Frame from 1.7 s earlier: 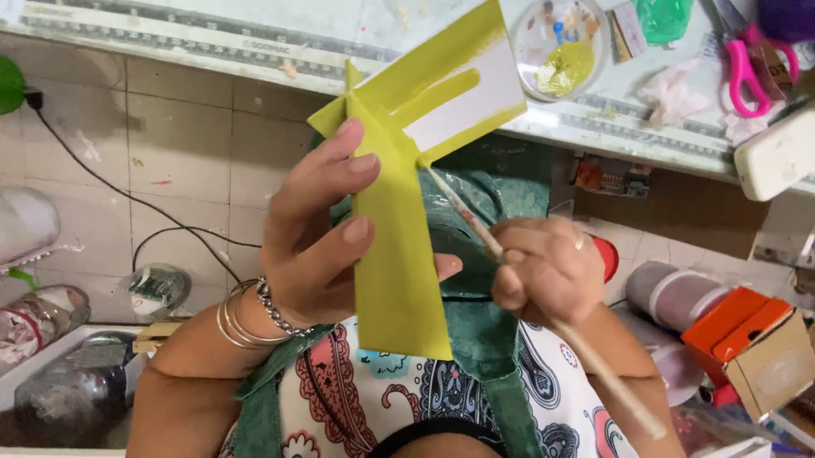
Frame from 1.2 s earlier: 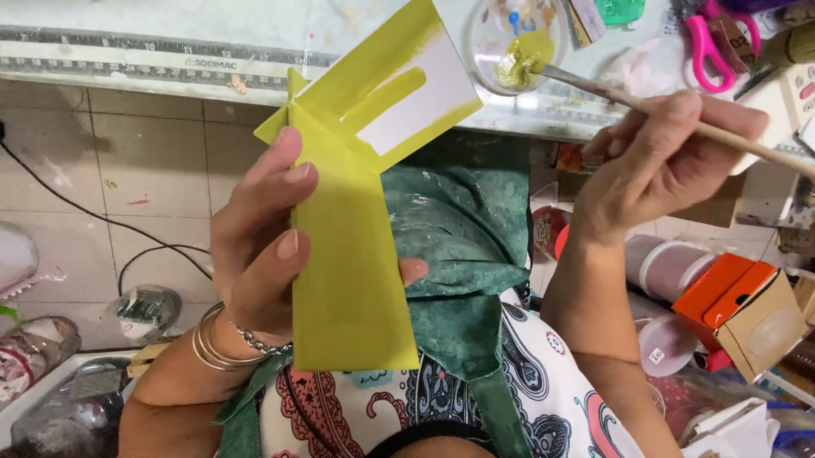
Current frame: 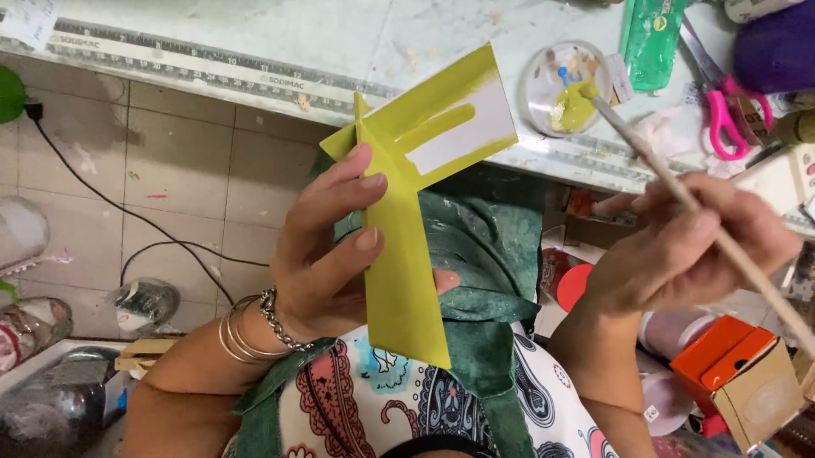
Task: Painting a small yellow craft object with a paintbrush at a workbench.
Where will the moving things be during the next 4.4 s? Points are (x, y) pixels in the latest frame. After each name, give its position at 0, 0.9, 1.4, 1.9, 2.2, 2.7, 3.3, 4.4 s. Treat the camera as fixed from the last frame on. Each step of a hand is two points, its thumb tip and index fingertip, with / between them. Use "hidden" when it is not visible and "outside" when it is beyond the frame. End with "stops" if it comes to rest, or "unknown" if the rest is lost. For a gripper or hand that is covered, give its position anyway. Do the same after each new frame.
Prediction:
long wooden paintbrush: (703, 219) (613, 256) (607, 280) (564, 321) (597, 295) (560, 299) (535, 318) (577, 280)
left hand: (446, 285)/(372, 239) (450, 293)/(387, 248) (440, 284)/(362, 241) (442, 286)/(367, 245) (444, 284)/(371, 258) (447, 291)/(372, 264) (446, 286)/(361, 260) (436, 289)/(341, 245)
right hand: (712, 205)/(700, 199) (600, 238)/(585, 217) (592, 255)/(587, 244) (533, 298)/(544, 299) (582, 262)/(590, 261) (524, 274)/(530, 278) (509, 285)/(510, 277) (557, 269)/(549, 253)

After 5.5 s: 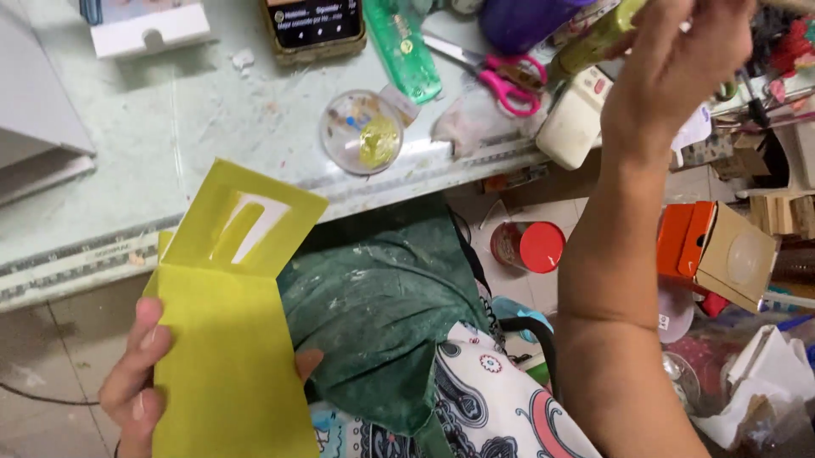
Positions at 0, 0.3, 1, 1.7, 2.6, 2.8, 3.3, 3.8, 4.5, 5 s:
yellow-green slotted phone stand: (229, 312) (230, 308) (233, 323) (236, 318) (195, 307) (179, 309) (192, 301) (197, 298) (209, 300) (200, 301)
long wooden paintbrush: (783, 5) hidden hidden (467, 147) (451, 138) (474, 117) (381, 323) (376, 338) (399, 304) (401, 316)
left hand: (272, 404)/(145, 353) (152, 387)/(164, 331) (177, 396)/(183, 336) (183, 393)/(184, 331) (292, 357)/(147, 378) (284, 358)/(153, 374) (294, 352)/(194, 382) (279, 360)/(206, 379) (308, 354)/(197, 386) (305, 350)/(186, 382)

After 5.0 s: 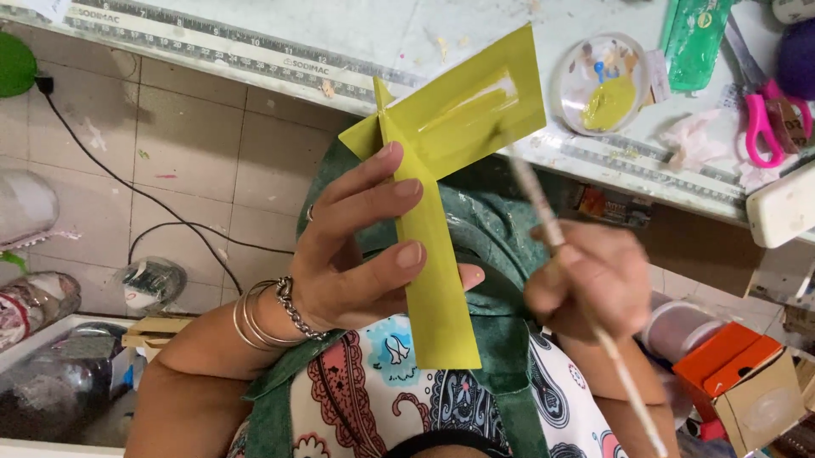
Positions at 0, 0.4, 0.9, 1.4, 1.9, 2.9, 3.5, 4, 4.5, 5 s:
long wooden paintbrush: (583, 299) (676, 277) (607, 271) (607, 281) (672, 273) (596, 276) (758, 150) (751, 148) (639, 309) (649, 298)
left hand: (473, 277)/(418, 252) (474, 277)/(418, 254) (477, 282)/(428, 259) (476, 278)/(430, 256) (479, 280)/(430, 253) (479, 280)/(441, 253) (470, 277)/(409, 232) (471, 275)/(410, 226) (473, 273)/(423, 230) (477, 276)/(432, 240)
right hand: (566, 254)/(564, 269) (650, 232)/(646, 236) (564, 243)/(552, 244) (551, 251)/(538, 250) (664, 227)/(652, 237) (565, 244)/(554, 255) (810, 167)/(779, 173) (773, 137)/(757, 143) (591, 258)/(591, 274) (611, 253)/(587, 263)

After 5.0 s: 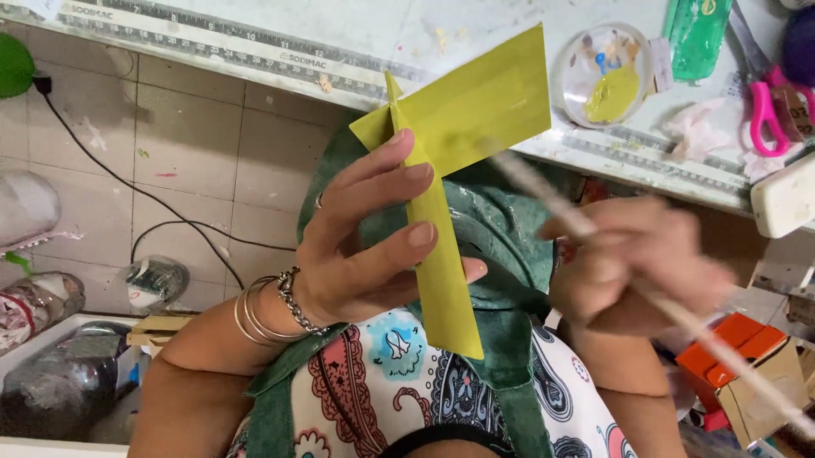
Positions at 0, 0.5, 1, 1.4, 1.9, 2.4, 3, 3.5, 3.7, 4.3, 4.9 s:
yellow-green slotted phone stand: (439, 163) (441, 164) (441, 167) (447, 170) (447, 169) (451, 172) (455, 174) stops
long wooden paintbrush: (649, 290) (623, 277) (640, 262) (623, 261) (652, 235) (636, 249) (702, 211) (717, 190) (645, 271) (624, 298) (632, 271)
left hand: (476, 270)/(429, 233) (477, 272)/(427, 235) (479, 275)/(430, 238) (480, 279)/(437, 245) (483, 277)/(440, 239) (483, 283)/(441, 247) stops
right hand: (611, 245)/(587, 255) (618, 227)/(617, 247) (608, 219)/(579, 236) (586, 227)/(577, 240) (622, 208)/(592, 218) (614, 213)/(629, 233) (745, 230)/(693, 218) (759, 217)/(716, 211) (648, 252)/(720, 267) (630, 282)/(655, 278) (607, 226)/(638, 252)

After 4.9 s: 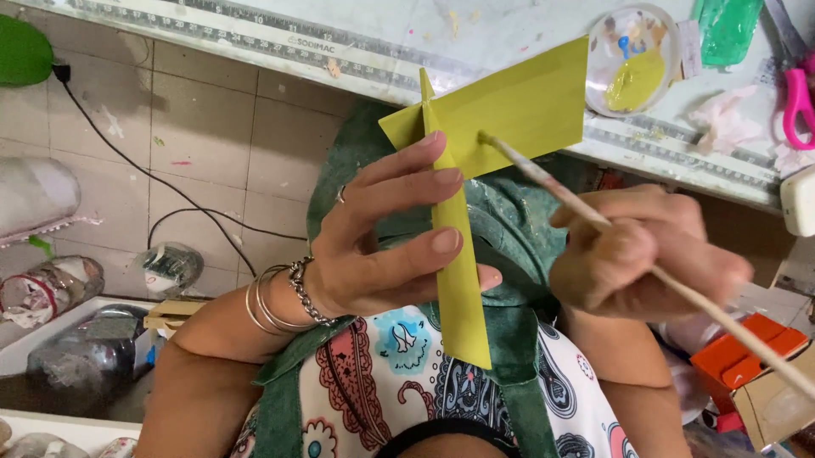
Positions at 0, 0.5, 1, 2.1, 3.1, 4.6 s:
yellow-green slotted phone stand: (467, 163) (464, 159) (464, 160) (437, 163) (427, 130) (506, 192)
long wooden paintbrush: (649, 267) (658, 270) (636, 320) (617, 316) (638, 293) (753, 313)
left hand: (494, 280)/(453, 237) (491, 276)/(446, 232) (492, 280)/(444, 234) (466, 273)/(370, 125) (398, 210)/(353, 103) (376, 144)/(496, 136)
right hand: (624, 219)/(657, 247) (637, 242)/(682, 257) (614, 272)/(656, 285) (599, 275)/(648, 314) (614, 254)/(613, 285) (568, 309)/(637, 321)

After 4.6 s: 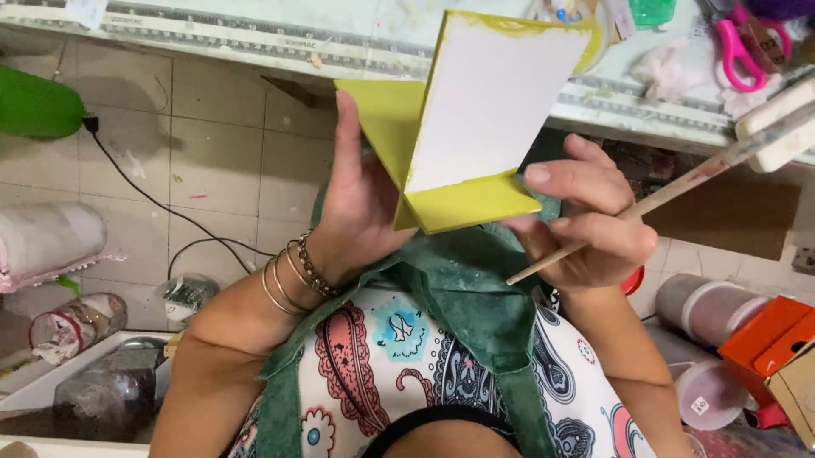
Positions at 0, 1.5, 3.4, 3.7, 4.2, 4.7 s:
yellow-green slotted phone stand: (452, 127) (450, 144) (436, 124) stops
long wooden paintbrush: (662, 195) (582, 174) hidden (712, 69) (703, 60) (701, 51)
left hand: (342, 98)/(444, 89) (466, 204)/(406, 111) (444, 176)/(411, 79) (442, 179)/(404, 79) (440, 177)/(408, 87) (439, 177)/(407, 87)
right hand: (518, 225)/(575, 223) (487, 250)/(509, 229) unknown

